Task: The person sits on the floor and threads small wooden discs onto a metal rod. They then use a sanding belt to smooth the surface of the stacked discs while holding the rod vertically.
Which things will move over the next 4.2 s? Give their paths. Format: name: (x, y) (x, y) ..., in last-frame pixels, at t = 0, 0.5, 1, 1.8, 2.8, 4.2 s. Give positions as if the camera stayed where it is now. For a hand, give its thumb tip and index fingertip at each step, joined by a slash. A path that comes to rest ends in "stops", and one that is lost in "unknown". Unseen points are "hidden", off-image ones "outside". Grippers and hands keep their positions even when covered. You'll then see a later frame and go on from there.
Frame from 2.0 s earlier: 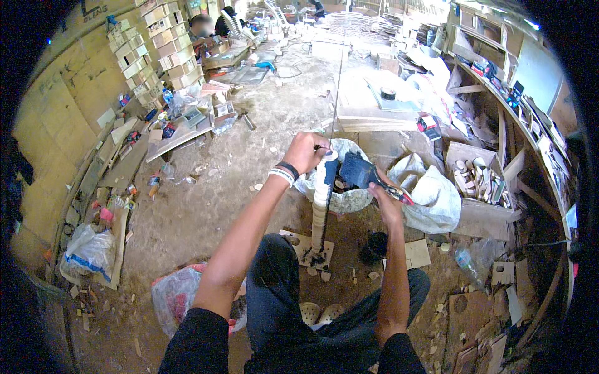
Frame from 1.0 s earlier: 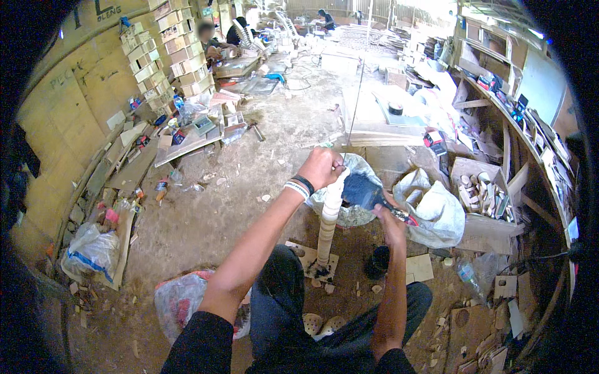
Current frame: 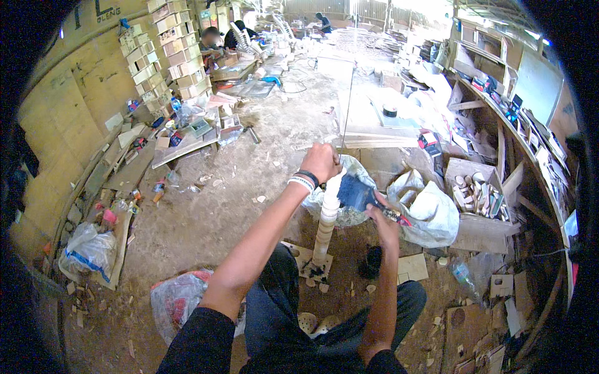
wide paintbrush with red-tipped handle: (370, 200) (372, 199) (361, 201) (362, 198) (349, 201) (347, 205)
left hand: (338, 166)/(334, 164) (339, 166)/(336, 163) (338, 158)/(332, 151) stops
right hand: (372, 204)/(378, 192) (372, 207)/(378, 194) (359, 208)/(366, 194) (360, 205)/(368, 191) (345, 209)/(353, 191) (345, 199)/(365, 196)

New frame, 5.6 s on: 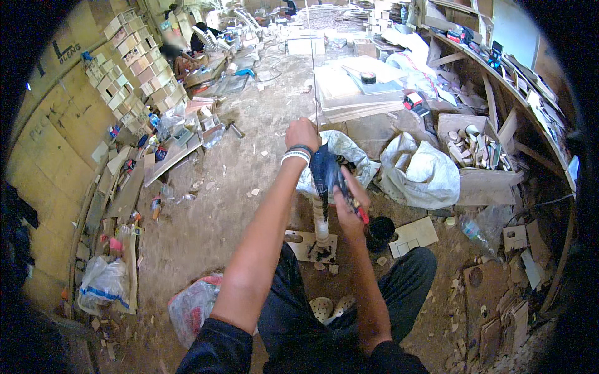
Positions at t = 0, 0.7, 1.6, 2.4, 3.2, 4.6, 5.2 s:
metal rod with stacked wooden discs: (319, 192) (315, 183) (311, 186) (313, 186) (316, 193) (305, 189) (303, 188)
wide paintbrush with red-tipped handle: (339, 184) (342, 163) (334, 220) (331, 235) (328, 183) (334, 252) (333, 234)
left hand: (313, 138)/(313, 135) (303, 139)/(306, 136) (303, 139)/(304, 136) (306, 135)/(302, 134) (313, 134)/(310, 132) (288, 135)/(287, 133) (283, 136)/(281, 135)
right hand: (340, 190)/(346, 173) (339, 167)/(344, 150) (330, 223)/(334, 206) (328, 236)/(330, 222) (326, 193)/(331, 178) (330, 252)/(333, 239) (328, 235)/(331, 224)

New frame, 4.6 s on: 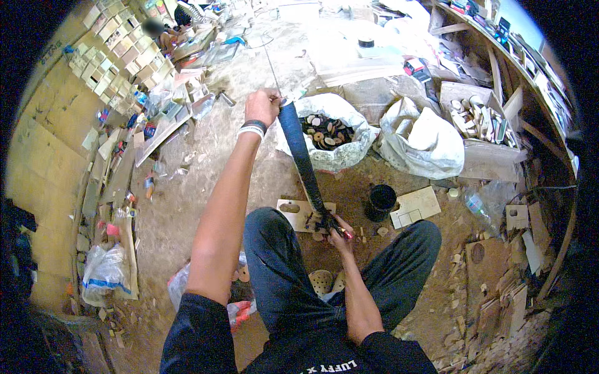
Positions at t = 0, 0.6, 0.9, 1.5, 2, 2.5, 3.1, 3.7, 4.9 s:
wide paintbrush with red-tipped handle: (332, 223) (331, 203) (332, 227) (325, 193) (328, 220) (328, 229) (331, 224) (328, 229) (314, 227)
left hand: (279, 99)/(278, 97) (274, 100)/(272, 99) (274, 100)/(272, 100) (272, 102)/(273, 101) (268, 105)/(265, 106) (267, 105)/(262, 105) (274, 102)/(272, 102) (282, 104)/(270, 101) (290, 91)/(282, 86)
right hand: (328, 223)/(331, 208) (326, 205)/(330, 193) (325, 221)/(326, 210) (319, 191)/(319, 179) (324, 223)/(326, 209) (325, 227)/(329, 226) (328, 221)/(332, 222) (321, 228)/(326, 229) (316, 226)/(323, 230)

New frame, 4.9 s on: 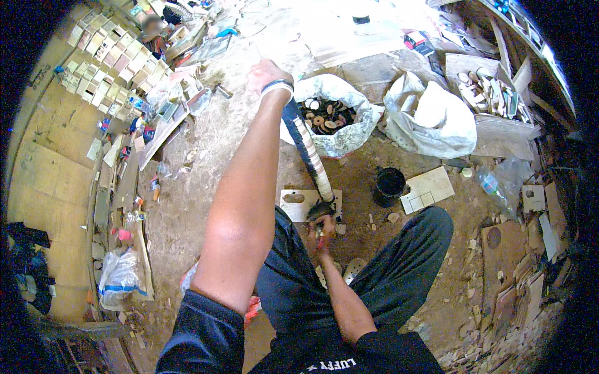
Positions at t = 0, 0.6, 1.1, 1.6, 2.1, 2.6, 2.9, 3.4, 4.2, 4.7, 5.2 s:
metal rod with stacked wooden discs: (305, 145) (305, 146) (310, 146) (314, 140) (315, 138) (315, 139) (314, 136) (316, 134) (314, 134) (321, 139) (320, 142)
wide paintbrush with red-tipped handle: (320, 217) (336, 211) (328, 219) (343, 210) (340, 210) (329, 217) (331, 189) (332, 204) (330, 184) (337, 212) (330, 142)
left hand: (277, 77)/(269, 73) (277, 77)/(269, 73) (286, 76)/(275, 70) (297, 78)/(293, 72) (297, 77)/(294, 73) (297, 75)/(296, 75) (295, 74)/(297, 71) (301, 74)/(302, 72) (308, 76)/(296, 69) (314, 76)/(305, 71) (312, 74)/(304, 67)
right hand: (322, 215)/(331, 219) (328, 213)/(335, 216) (322, 220)/(331, 220) (334, 210)/(342, 214) (334, 212)/(344, 213) (329, 216)/(330, 216) (330, 197)/(330, 196) (329, 208)/(330, 206) (330, 189)/(328, 186) (333, 213)/(335, 208) (327, 149)/(329, 148)

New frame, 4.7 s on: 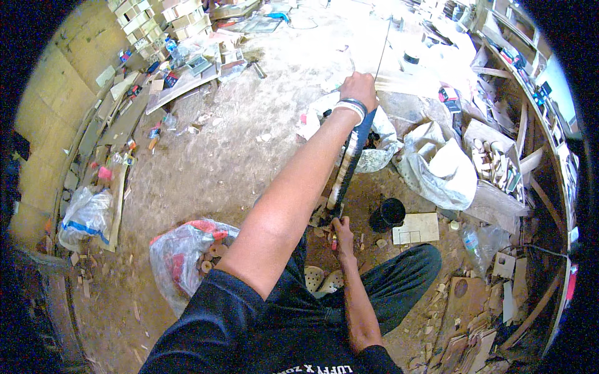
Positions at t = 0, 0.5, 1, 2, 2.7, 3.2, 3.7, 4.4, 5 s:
wide paintbrush with red-tipped handle: (335, 223) (365, 159) (357, 157) (342, 193) (371, 197) (402, 198) (400, 200) (392, 191) (358, 193)
left hand: (371, 95)/(364, 87) (370, 93)/(365, 84) (371, 94)/(365, 83) (363, 92)/(357, 84) (351, 91)/(347, 87) (352, 92)/(349, 90) (346, 92)/(344, 89) (347, 93)/(351, 90) (345, 93)/(345, 89)
right hand: (331, 223)/(334, 218) (361, 164)/(363, 164) (349, 158)/(353, 156) (342, 197)/(342, 194) (366, 203)/(370, 195) (403, 197)/(406, 189) (401, 201)/(405, 192) (390, 193)/(398, 185) (353, 194)/(360, 183)

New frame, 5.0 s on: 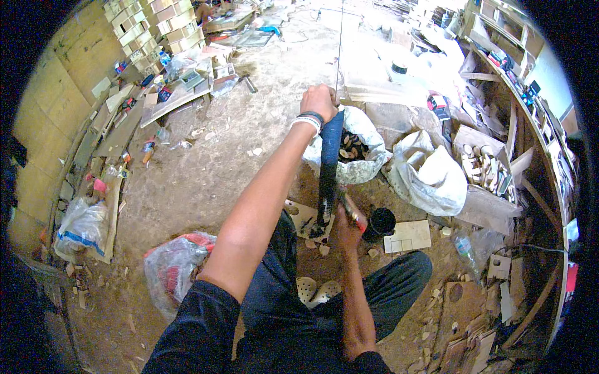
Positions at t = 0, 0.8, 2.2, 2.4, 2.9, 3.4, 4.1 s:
metal rod with stacked wooden discs: (329, 162) (331, 163) (324, 163) (324, 162) (324, 163) (322, 163) (318, 159)
wide paintbrush with red-tipped handle: (346, 204) (360, 154) (339, 213) (338, 209) (339, 210) (340, 215) (339, 226)
left hand: (332, 106)/(332, 102) (335, 105)/(333, 104) (322, 103)/(319, 97) (322, 104)/(319, 97) (323, 103)/(320, 97) (317, 103)/(319, 99) (307, 103)/(310, 100)
right hand: (342, 205)/(348, 194) (355, 167)/(360, 155) (335, 214)/(339, 205) (333, 214)/(337, 204) (334, 211)/(339, 202) (335, 217)/(339, 208) (337, 226)/(342, 219)

